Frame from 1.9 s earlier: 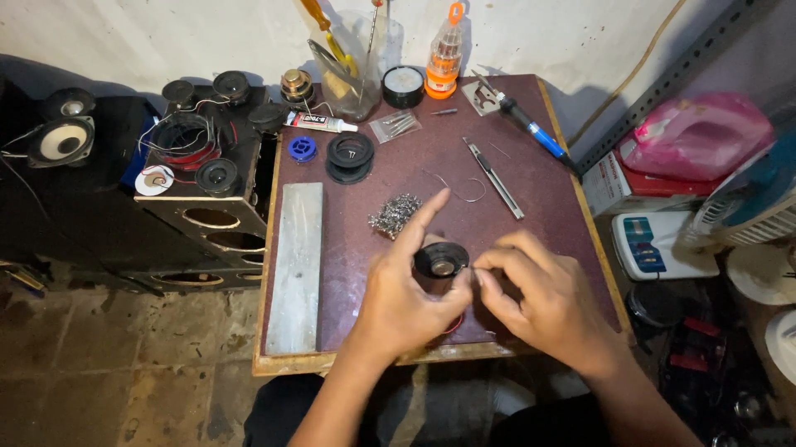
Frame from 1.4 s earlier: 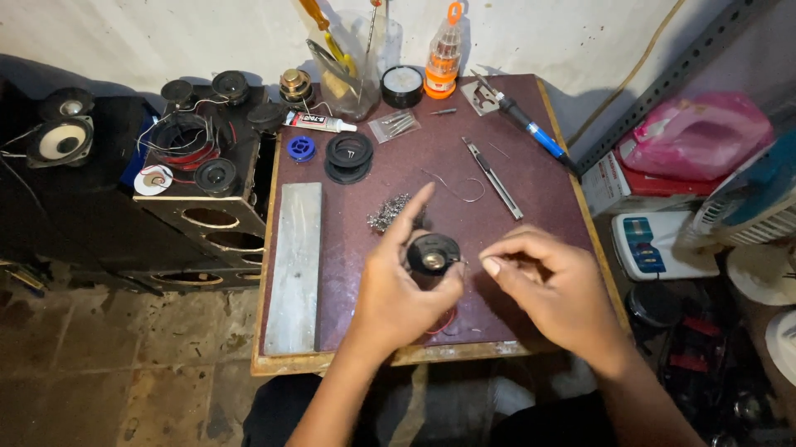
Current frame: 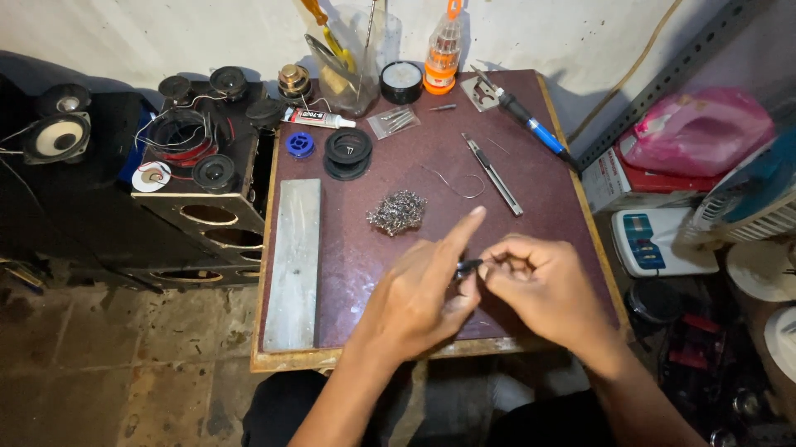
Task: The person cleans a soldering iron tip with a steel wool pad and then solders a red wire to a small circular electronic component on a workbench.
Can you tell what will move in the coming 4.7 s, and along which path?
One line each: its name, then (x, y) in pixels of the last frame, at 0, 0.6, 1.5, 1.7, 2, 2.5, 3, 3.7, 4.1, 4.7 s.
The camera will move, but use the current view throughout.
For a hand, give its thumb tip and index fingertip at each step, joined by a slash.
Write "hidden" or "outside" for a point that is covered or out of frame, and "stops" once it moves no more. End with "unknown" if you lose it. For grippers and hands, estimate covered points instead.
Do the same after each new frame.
small round speaker with red wire: (465, 268) (435, 261) (476, 278) (453, 265) (437, 261) (438, 261) (455, 265) (434, 256) stops
left hand: (469, 274)/(483, 215) (457, 281)/(439, 197) (474, 289)/(494, 221) (469, 288)/(460, 193) (458, 284)/(438, 183) (462, 282)/(441, 184) (469, 278)/(468, 197) (457, 274)/(425, 178) (462, 272)/(432, 177) (464, 274)/(433, 178)
right hand: (486, 270)/(483, 276) (477, 275)/(471, 271) (488, 281)/(487, 284) (491, 279)/(486, 279) (479, 273)/(475, 266) (476, 274)/(476, 274) (479, 272)/(481, 271) (492, 259)/(487, 249) (479, 273)/(478, 260) (482, 268)/(483, 264)

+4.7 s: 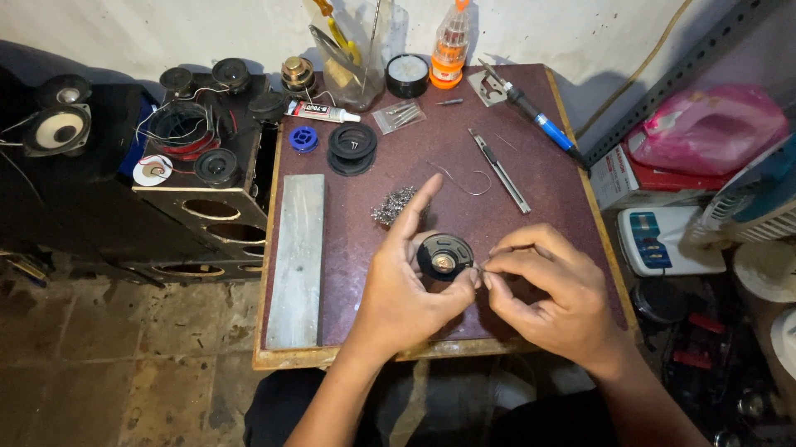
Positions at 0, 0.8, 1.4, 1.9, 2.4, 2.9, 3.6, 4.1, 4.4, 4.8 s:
small round speaker with red wire: (444, 258) (446, 260) (483, 275) (441, 255) (449, 261) (463, 262) (452, 256) (451, 259) (432, 265) (422, 271)
left hand: (470, 274)/(440, 175) (472, 277)/(449, 180) (485, 281)/(489, 216) (467, 274)/(437, 173) (470, 277)/(443, 173) (477, 277)/(466, 190) (466, 263)/(471, 202) (456, 276)/(457, 230) (439, 284)/(431, 246) (434, 276)/(415, 251)
right hand: (489, 268)/(491, 264) (488, 273)/(490, 268) (506, 276)/(502, 277) (491, 271)/(491, 263) (487, 273)/(488, 268) (493, 265)/(493, 274) (504, 256)/(501, 268) (499, 254)/(488, 256) (490, 254)/(486, 246) (537, 220)/(544, 208)

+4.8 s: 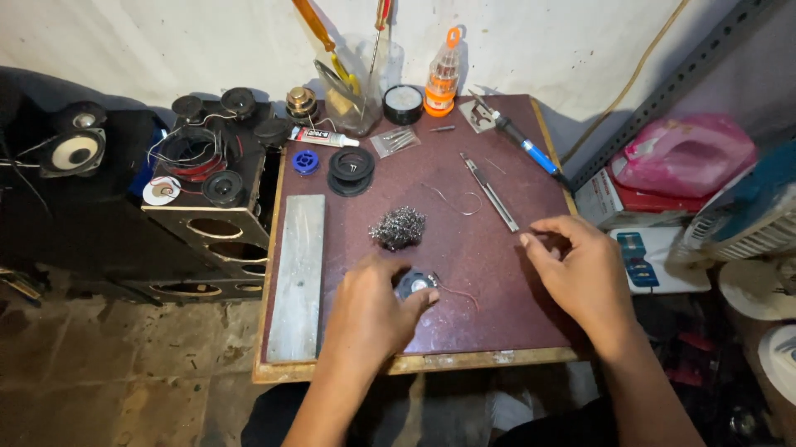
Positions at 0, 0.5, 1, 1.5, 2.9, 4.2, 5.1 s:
steel wool pad: (398, 227) (409, 232) (393, 143) (378, 141) stops
metal utility knife: (491, 194) (491, 194) (491, 194) (520, 207) (401, 218) hidden hidden
blue and black soldering iron: (522, 140) (522, 140) (522, 140) (522, 140) (522, 140) (517, 134) (484, 172)
left hand: (429, 291)/(411, 267) (409, 250)/(403, 211) (377, 160)/(378, 131) (408, 184)/(407, 151) (409, 201)/(427, 173) (353, 191)/(344, 169) (397, 225)/(395, 225)
right hand: (526, 239)/(532, 228) (520, 235)/(528, 217) (506, 222)/(523, 208) (526, 235)/(529, 233) (453, 251)/(449, 236) (517, 147)/(528, 137) (476, 187)/(487, 191)

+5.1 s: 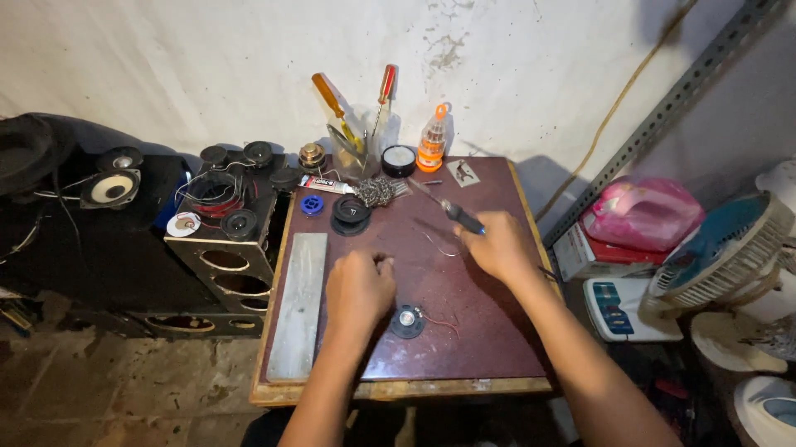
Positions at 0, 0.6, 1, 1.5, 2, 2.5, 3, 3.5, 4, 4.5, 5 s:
blue and black soldering iron: (465, 220) (451, 197) (466, 192) (462, 204) (474, 213) (498, 262) (489, 289) stops
thin piece of solder wire: (437, 246) (424, 214) (430, 214) (427, 224) (405, 235) (387, 266) (394, 284) (398, 285) stops
left hand: (388, 263)/(387, 263) (412, 254)/(414, 252) (442, 249)/(441, 238) (429, 245)/(423, 236) (399, 246)/(408, 241) (388, 270)/(395, 266) (401, 290)/(402, 288) (404, 290)/(404, 293) stops
right hand: (459, 233)/(469, 237) (435, 224)/(440, 222) (434, 225)/(440, 219) (426, 227)/(434, 223) (469, 232)/(467, 232) (504, 271)/(499, 253) (497, 293)/(487, 279) (494, 294)/(482, 282) stops

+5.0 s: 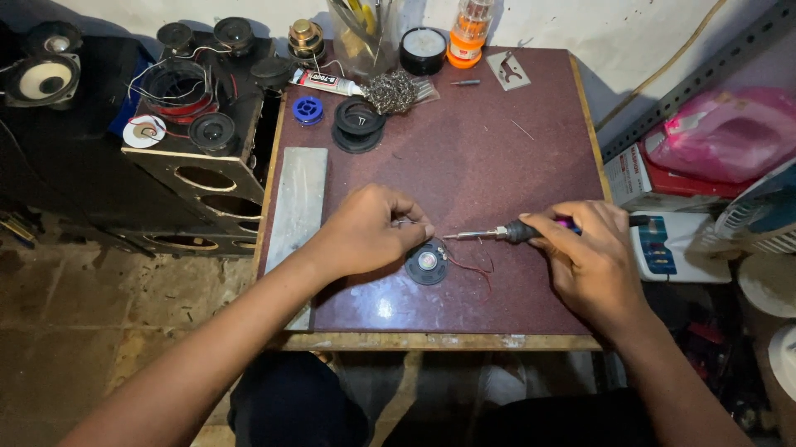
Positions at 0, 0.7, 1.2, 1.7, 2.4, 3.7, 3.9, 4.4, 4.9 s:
right hand: (534, 232)/(524, 222) (540, 229)/(531, 215) (537, 230)/(527, 218) (536, 231)/(526, 220) (534, 230)/(524, 220) (551, 235)/(532, 214) (547, 235)/(531, 216) (537, 235)/(526, 223) (536, 234)/(525, 223)

